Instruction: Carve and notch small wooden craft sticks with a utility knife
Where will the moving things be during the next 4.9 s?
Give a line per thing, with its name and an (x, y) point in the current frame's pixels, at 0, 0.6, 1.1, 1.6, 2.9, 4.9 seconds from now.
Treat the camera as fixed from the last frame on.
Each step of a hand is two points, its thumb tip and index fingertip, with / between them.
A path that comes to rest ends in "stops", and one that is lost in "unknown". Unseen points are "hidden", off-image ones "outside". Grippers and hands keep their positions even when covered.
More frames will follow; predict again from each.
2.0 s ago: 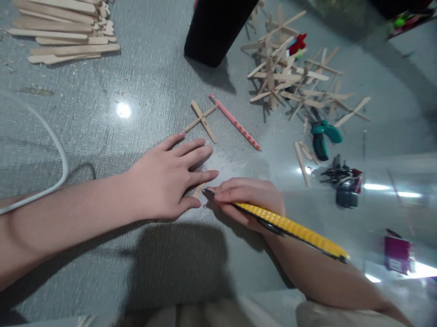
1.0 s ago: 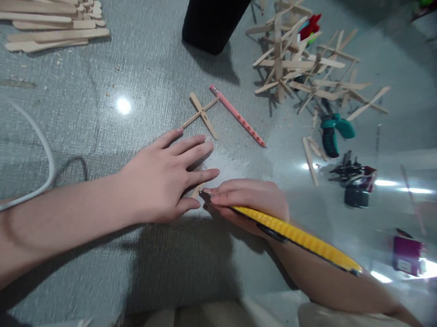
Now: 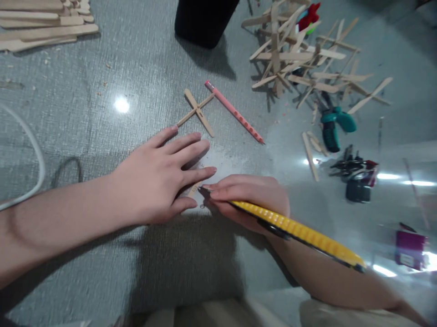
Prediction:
yellow and black utility knife: (281, 224) (280, 225) (277, 224) (281, 224) (282, 224) (395, 212)
right hand: (214, 202)/(211, 207) (212, 203)/(207, 206) (212, 203)/(208, 211) (212, 207)/(210, 210) (212, 204)/(207, 207) (328, 189)/(310, 184)

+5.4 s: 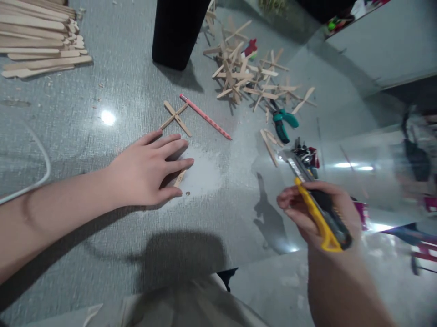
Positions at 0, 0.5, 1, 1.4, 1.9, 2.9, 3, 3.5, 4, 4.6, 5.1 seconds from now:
yellow and black utility knife: (314, 202) (245, 201) (218, 196) (215, 194) (214, 193) (214, 195) stops
right hand: (279, 217)/(298, 189) (249, 213)/(242, 198) (227, 205)/(208, 190) (228, 207)/(212, 184) (226, 206)/(211, 184) (226, 207)/(210, 187) (223, 205)/(209, 188) (217, 205)/(213, 197) stops

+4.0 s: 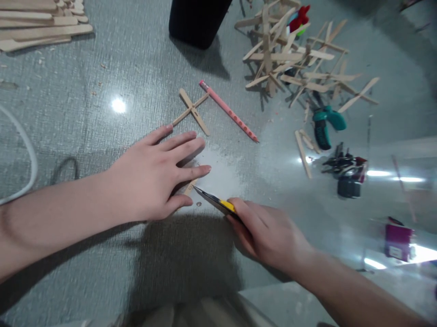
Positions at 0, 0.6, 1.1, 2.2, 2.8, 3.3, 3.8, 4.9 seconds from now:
yellow and black utility knife: (229, 210) (228, 208) (229, 208) (228, 208) (230, 208) (233, 209) (250, 213) (228, 216)
small wooden craft stick: (190, 186) (190, 186) (190, 186) (190, 185) (191, 186) (190, 185) (193, 168) (206, 177)
left hand: (191, 198)/(206, 171) (192, 198)/(206, 170) (192, 198)/(207, 170) (191, 194)/(206, 171) (193, 194)/(206, 171) (192, 194)/(205, 170) (202, 200)/(180, 194) (194, 185)/(187, 192)
right hand: (231, 216)/(226, 208) (230, 216)/(225, 206) (231, 216)/(226, 208) (230, 215)/(226, 208) (230, 217)/(227, 211) (235, 219)/(228, 208) (251, 225)/(242, 213) (232, 237)/(227, 203)

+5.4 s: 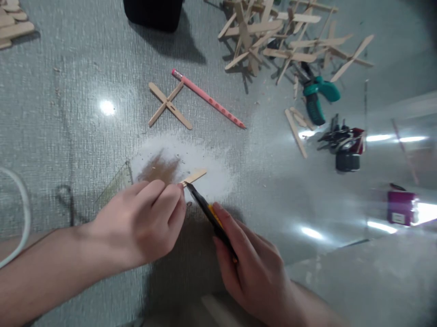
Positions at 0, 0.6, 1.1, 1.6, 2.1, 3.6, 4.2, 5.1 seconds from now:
left hand: (176, 194)/(172, 207) (175, 189)/(166, 211) (174, 190)/(166, 211) (173, 188)/(165, 210) (179, 184)/(200, 172) (185, 186)/(199, 170) stops
right hand: (220, 237)/(210, 204) (224, 243)/(211, 209) (226, 245)/(209, 210) (227, 246)/(209, 211) (227, 246)/(208, 214) (222, 236)/(207, 205) (225, 236)/(214, 203) (223, 240)/(207, 201)

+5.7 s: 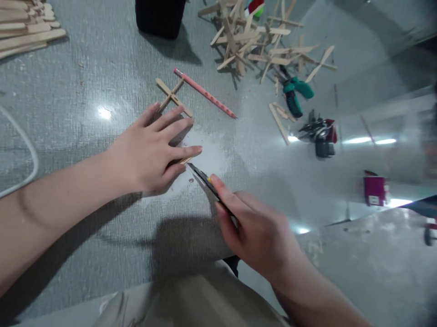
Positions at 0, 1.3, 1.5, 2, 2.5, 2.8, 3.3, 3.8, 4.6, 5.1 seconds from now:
yellow and black utility knife: (215, 192) (214, 192) (216, 194) (215, 186) (213, 185) (212, 186) (211, 190) (206, 194) (219, 189) (217, 180)
small wooden craft stick: (186, 160) (186, 160) (183, 157) (182, 157) (182, 157) (182, 158) (183, 157) (184, 159) (189, 155) (185, 147)
left hand: (187, 163)/(199, 151) (190, 165)/(199, 152) (185, 161)/(196, 150) (184, 162)/(196, 149) (186, 162)/(197, 149) (185, 162)/(196, 150) (185, 162)/(196, 150) (185, 163)/(198, 150) (178, 165)/(168, 166) (167, 153)/(162, 162)
right hand: (223, 203)/(211, 176) (229, 206)/(208, 176) (227, 205)/(208, 176) (223, 197)/(210, 170) (220, 195)/(207, 169) (221, 195)/(207, 169) (220, 200)/(205, 174) (210, 207)/(203, 181) (222, 203)/(219, 174) (221, 194)/(218, 167)

